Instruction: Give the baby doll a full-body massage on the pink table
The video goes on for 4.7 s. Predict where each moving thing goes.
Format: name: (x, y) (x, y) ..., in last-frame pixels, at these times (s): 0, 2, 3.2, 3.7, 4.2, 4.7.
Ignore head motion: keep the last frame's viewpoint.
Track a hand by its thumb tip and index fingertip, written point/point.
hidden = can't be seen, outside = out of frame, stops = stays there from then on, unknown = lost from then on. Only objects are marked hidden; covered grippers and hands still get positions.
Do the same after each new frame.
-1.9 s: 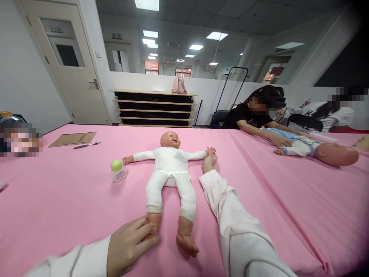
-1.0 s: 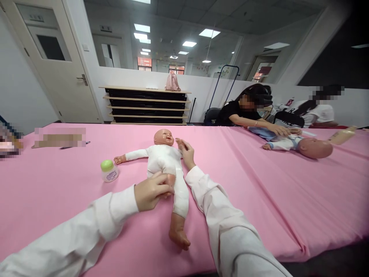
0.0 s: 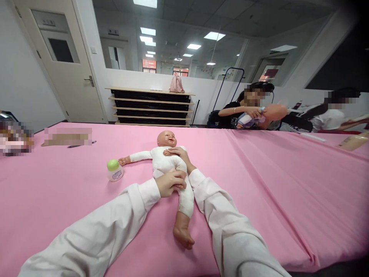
left hand: (182, 185)/(185, 189) (190, 144)/(191, 148) (189, 140)/(189, 140) (191, 143)/(192, 142) (196, 150)/(195, 146) (138, 155)/(131, 152)
right hand: (170, 154)/(168, 152) (206, 153)/(205, 154) (207, 152)/(206, 156) (209, 153)/(206, 156) (214, 154)/(214, 155) (206, 156)/(206, 150)

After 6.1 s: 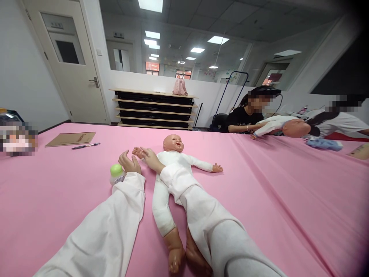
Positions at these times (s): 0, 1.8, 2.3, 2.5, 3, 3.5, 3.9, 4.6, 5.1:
left hand: (133, 155)/(128, 150) (139, 155)/(140, 156) unknown

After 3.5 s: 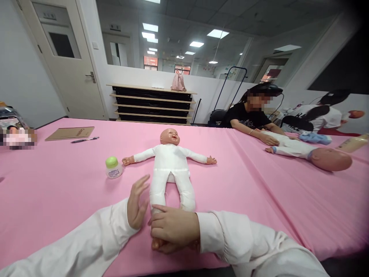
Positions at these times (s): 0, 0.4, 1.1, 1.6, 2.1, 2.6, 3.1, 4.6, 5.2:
left hand: (145, 196)/(147, 181) (160, 226)/(163, 204) (162, 225)/(161, 198) (156, 213)/(158, 191) (159, 214)/(159, 191) (158, 216)/(160, 192) (150, 201)/(158, 190) (211, 247)/(223, 217) (206, 203)/(203, 211)
right hand: (156, 248)/(154, 238) (153, 214)/(152, 215) (156, 208)/(153, 209) (153, 208)/(151, 206) (156, 202)/(154, 204) (154, 204)/(152, 205) (151, 213)/(150, 203) (215, 236)/(208, 227) (195, 214)/(205, 196)

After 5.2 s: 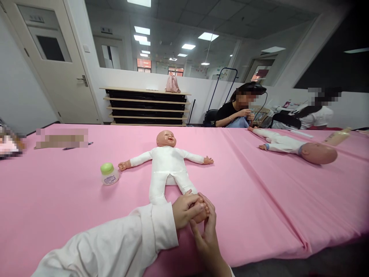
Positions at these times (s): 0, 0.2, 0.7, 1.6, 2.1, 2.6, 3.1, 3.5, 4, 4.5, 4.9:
left hand: (205, 205)/(203, 213) (205, 207)/(208, 215) (208, 212)/(208, 215) (209, 211)/(204, 216) (211, 226)/(209, 220) (204, 204)/(205, 217) (208, 239)/(214, 235) (204, 247)/(208, 244) (213, 251)/(210, 237) (160, 194)/(165, 185) (159, 194)/(165, 184)
right hand: (195, 217)/(204, 197) (203, 212)/(205, 201) (202, 217)/(203, 201) (201, 217)/(200, 199) (210, 209)/(200, 202) (202, 213)/(200, 202) (218, 207)/(207, 205) (208, 209)/(204, 208) (210, 207)/(204, 207) (207, 194)/(201, 193) (180, 167)/(181, 157)

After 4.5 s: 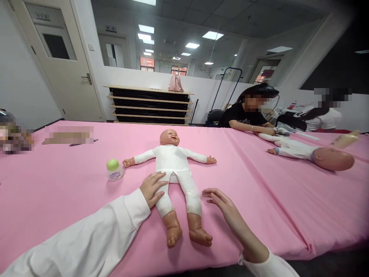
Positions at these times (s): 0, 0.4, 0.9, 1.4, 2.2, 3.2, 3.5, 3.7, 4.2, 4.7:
left hand: (164, 191)/(169, 182) (164, 191)/(169, 182) (164, 192)/(169, 183) (164, 192)/(169, 183) (163, 192)/(169, 183) (168, 145)/(167, 142) (166, 146)/(164, 144) (164, 148)/(164, 145) stops
right hand: (211, 193)/(206, 192) (185, 165)/(185, 156) (185, 167)/(181, 159) (185, 167)/(181, 159) (188, 164)/(186, 161) stops

